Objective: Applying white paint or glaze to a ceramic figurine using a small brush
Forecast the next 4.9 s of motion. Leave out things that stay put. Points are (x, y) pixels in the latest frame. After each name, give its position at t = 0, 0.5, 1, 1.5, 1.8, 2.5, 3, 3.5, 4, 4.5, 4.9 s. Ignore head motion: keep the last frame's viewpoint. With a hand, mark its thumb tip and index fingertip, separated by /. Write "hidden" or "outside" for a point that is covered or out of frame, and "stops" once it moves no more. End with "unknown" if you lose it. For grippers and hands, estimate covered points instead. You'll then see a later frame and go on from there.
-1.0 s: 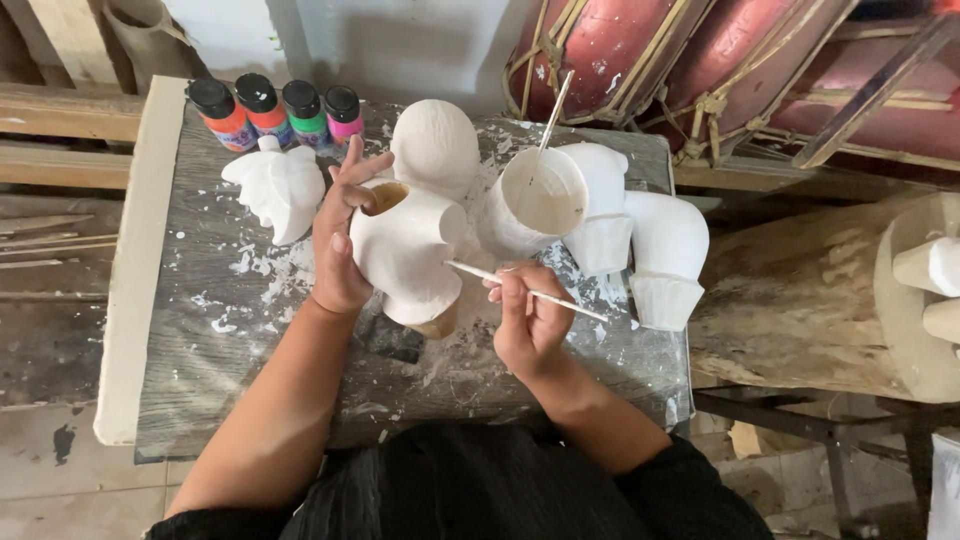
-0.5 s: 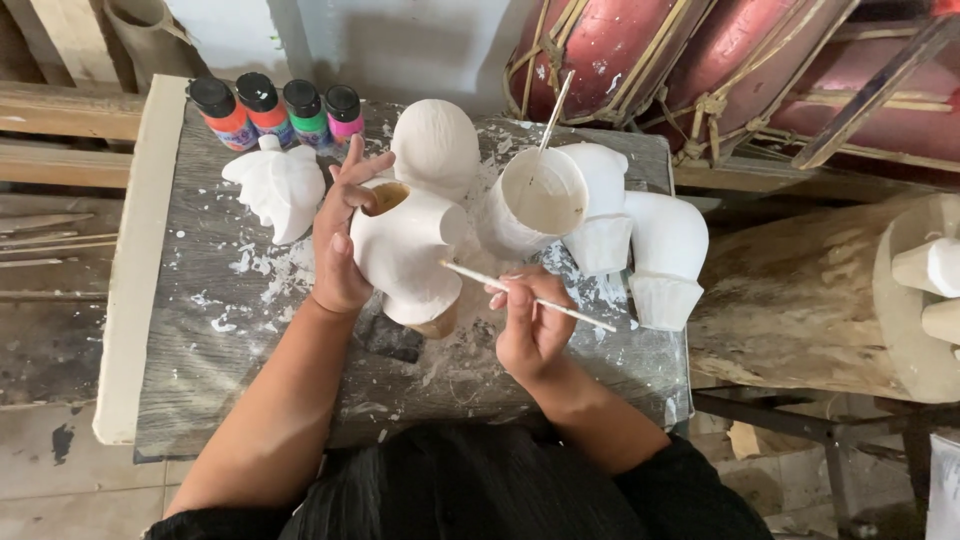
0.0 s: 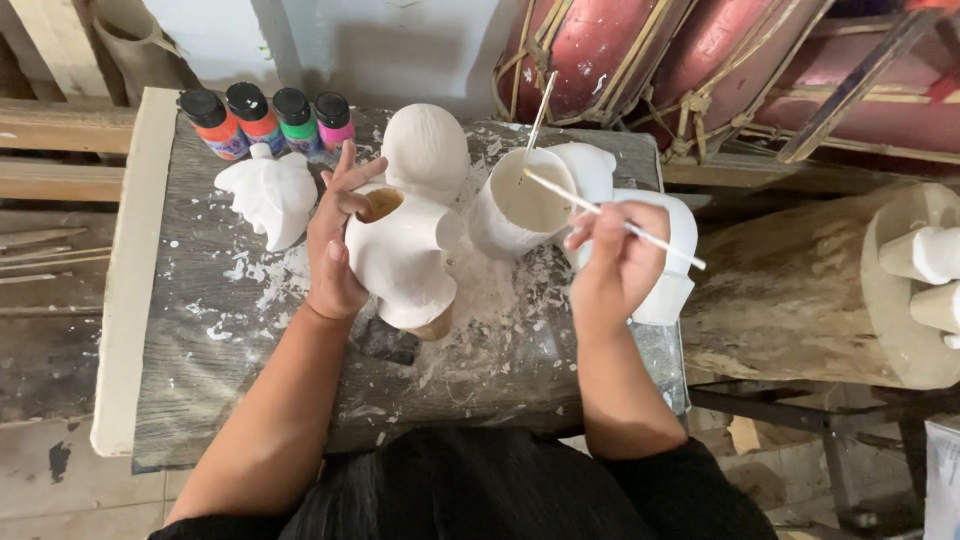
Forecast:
thin white paintbrush: (614, 219) (545, 175) (557, 189) (558, 206) (556, 207) (529, 253) (509, 278) (521, 274) (515, 285) (499, 291) (503, 294)
right hand: (613, 215)/(603, 213) (524, 184)/(529, 194) (546, 192)/(552, 194) (536, 200)/(546, 205) (534, 198)/(544, 208) (598, 205)/(568, 219) (514, 273)/(528, 275) (520, 269)/(534, 275) (512, 279)/(528, 285) (498, 286)/(517, 295) (500, 289)/(518, 296)

